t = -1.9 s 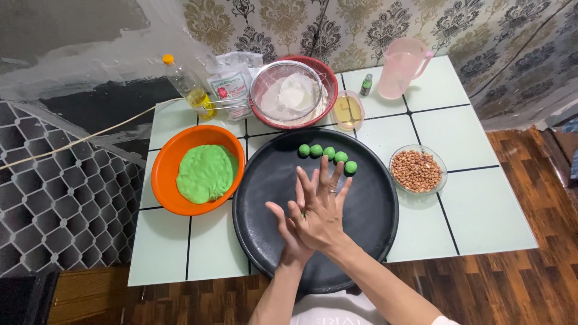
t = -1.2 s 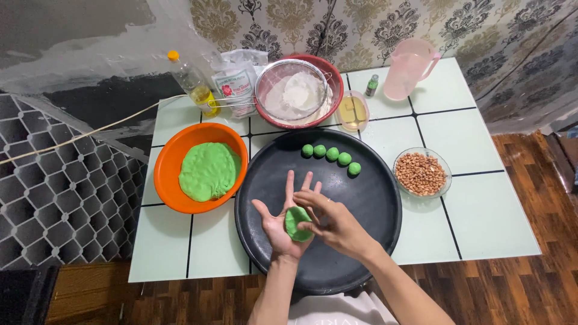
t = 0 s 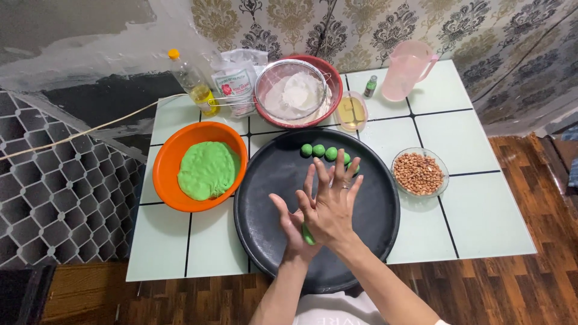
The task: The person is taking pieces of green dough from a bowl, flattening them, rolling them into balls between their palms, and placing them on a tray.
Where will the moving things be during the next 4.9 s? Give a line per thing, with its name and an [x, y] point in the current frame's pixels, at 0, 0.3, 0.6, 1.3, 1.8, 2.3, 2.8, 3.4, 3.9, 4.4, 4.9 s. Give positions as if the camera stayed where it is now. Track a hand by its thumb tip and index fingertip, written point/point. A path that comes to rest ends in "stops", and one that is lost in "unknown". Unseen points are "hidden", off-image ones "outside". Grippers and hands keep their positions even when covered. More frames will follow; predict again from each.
piece of green dough: [308, 234] [309, 236] [306, 224] [305, 220] [305, 229] [302, 217] [313, 219] [321, 226] [318, 210] [311, 222] [307, 212]
left hand: [261, 190]/[308, 174] [258, 189]/[314, 178] [256, 196]/[297, 167] [257, 192]/[297, 162] [260, 187]/[305, 163] [252, 204]/[275, 157] [262, 190]/[293, 150] [268, 172]/[324, 153] [269, 181]/[310, 153] [265, 183]/[302, 150] [263, 182]/[304, 159]
right hand: [295, 191]/[315, 158] [294, 191]/[311, 158] [318, 174]/[322, 150] [295, 181]/[309, 147] [288, 188]/[294, 153] [308, 174]/[325, 151] [298, 171]/[309, 136] [296, 201]/[281, 168] [333, 152]/[333, 127] [305, 179]/[312, 146] [313, 205]/[303, 182]

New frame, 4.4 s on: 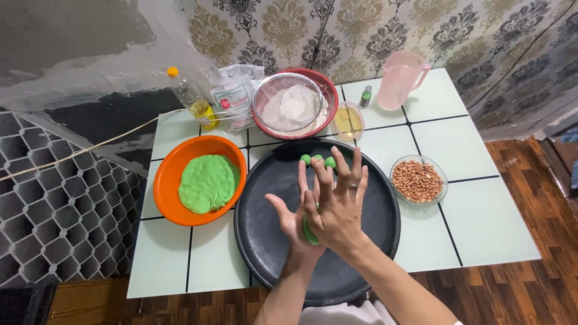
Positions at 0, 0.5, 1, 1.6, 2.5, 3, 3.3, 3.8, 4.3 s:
piece of green dough: [310, 231] [306, 221] [301, 230] [303, 232] [303, 233] [301, 235] [298, 236] [297, 234] [302, 230]
left hand: [264, 194]/[299, 160] [262, 192]/[302, 168] [260, 205]/[298, 177] [269, 205]/[298, 187] [273, 205]/[299, 190] [272, 207]/[297, 192] [269, 208]/[294, 193] [267, 208]/[292, 192] [270, 203]/[297, 185]
right hand: [303, 189]/[309, 156] [312, 214]/[301, 191] [342, 202]/[339, 189] [427, 199]/[428, 190] [405, 177]/[401, 170] [398, 177]/[395, 170] [398, 177]/[397, 169] [404, 173]/[404, 164] [314, 232]/[303, 225]

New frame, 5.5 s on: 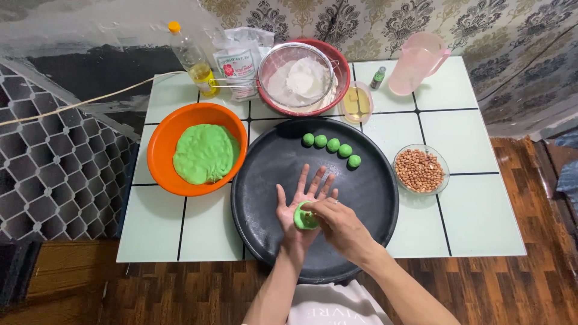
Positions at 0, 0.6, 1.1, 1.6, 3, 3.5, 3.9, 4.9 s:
piece of green dough: [306, 217] [308, 216] [305, 214] [305, 213] [308, 209] [308, 213] [302, 212] [313, 227]
left hand: [273, 183]/[306, 165] [277, 181]/[309, 164] [272, 182]/[305, 163] [271, 184]/[303, 159] [270, 188]/[302, 161] [269, 190]/[300, 161] [272, 188]/[301, 162] [279, 188]/[327, 174]
right hand: [318, 217]/[302, 209] [317, 210]/[306, 201] [313, 208]/[302, 200] [309, 232]/[309, 223] [303, 230]/[300, 222] [304, 221]/[312, 200] [307, 215]/[307, 205] [314, 231]/[302, 208]

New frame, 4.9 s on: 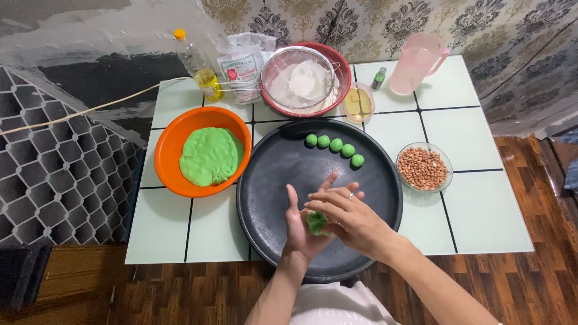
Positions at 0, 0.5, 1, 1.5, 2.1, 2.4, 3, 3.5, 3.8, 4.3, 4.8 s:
piece of green dough: [316, 222] [315, 224] [312, 216] [308, 221] [311, 218] [307, 214] [309, 211] [306, 213] [308, 210] [309, 216] [309, 218]
left hand: [282, 185]/[329, 171] [278, 187]/[325, 171] [282, 187]/[322, 168] [272, 190]/[308, 167] [270, 187]/[309, 165] [271, 187]/[304, 163] [273, 188]/[301, 164] [273, 188]/[301, 164] [270, 187]/[300, 164] [281, 184]/[322, 169] [281, 185]/[323, 170]
right hand: [317, 226]/[305, 203] [324, 228]/[309, 222] [318, 220]/[308, 224] [321, 223]/[308, 213] [318, 222]/[310, 210] [319, 216]/[311, 205] [303, 217]/[308, 204] [305, 219]/[305, 205] [310, 222]/[308, 202] [311, 223]/[306, 214] [315, 221]/[307, 215]

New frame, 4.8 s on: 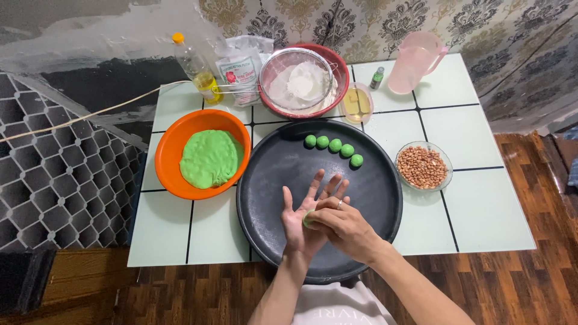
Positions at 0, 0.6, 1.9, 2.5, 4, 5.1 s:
left hand: [280, 186]/[322, 171] [273, 189]/[312, 170] [274, 194]/[302, 168] [281, 187]/[319, 171] stops
right hand: [314, 222]/[305, 216] [320, 218]/[316, 215] [316, 218]/[318, 204] [325, 216]/[315, 213] [326, 212]/[323, 203] [327, 215]/[320, 213]

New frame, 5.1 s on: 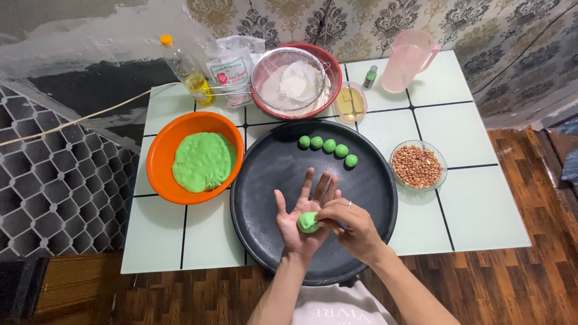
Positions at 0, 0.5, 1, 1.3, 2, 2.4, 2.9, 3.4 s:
left hand: [272, 191]/[310, 171] [270, 192]/[299, 169] [271, 194]/[301, 171] [273, 196]/[303, 172] [274, 193]/[305, 171] [276, 190]/[308, 170] [266, 191]/[299, 168] [267, 192]/[299, 169]
right hand: [321, 220]/[313, 218] [320, 224]/[320, 217] [323, 226]/[323, 213] [316, 224]/[321, 211] [309, 226]/[310, 216] [313, 221]/[303, 219] [312, 220]/[308, 220] [317, 218]/[314, 219]

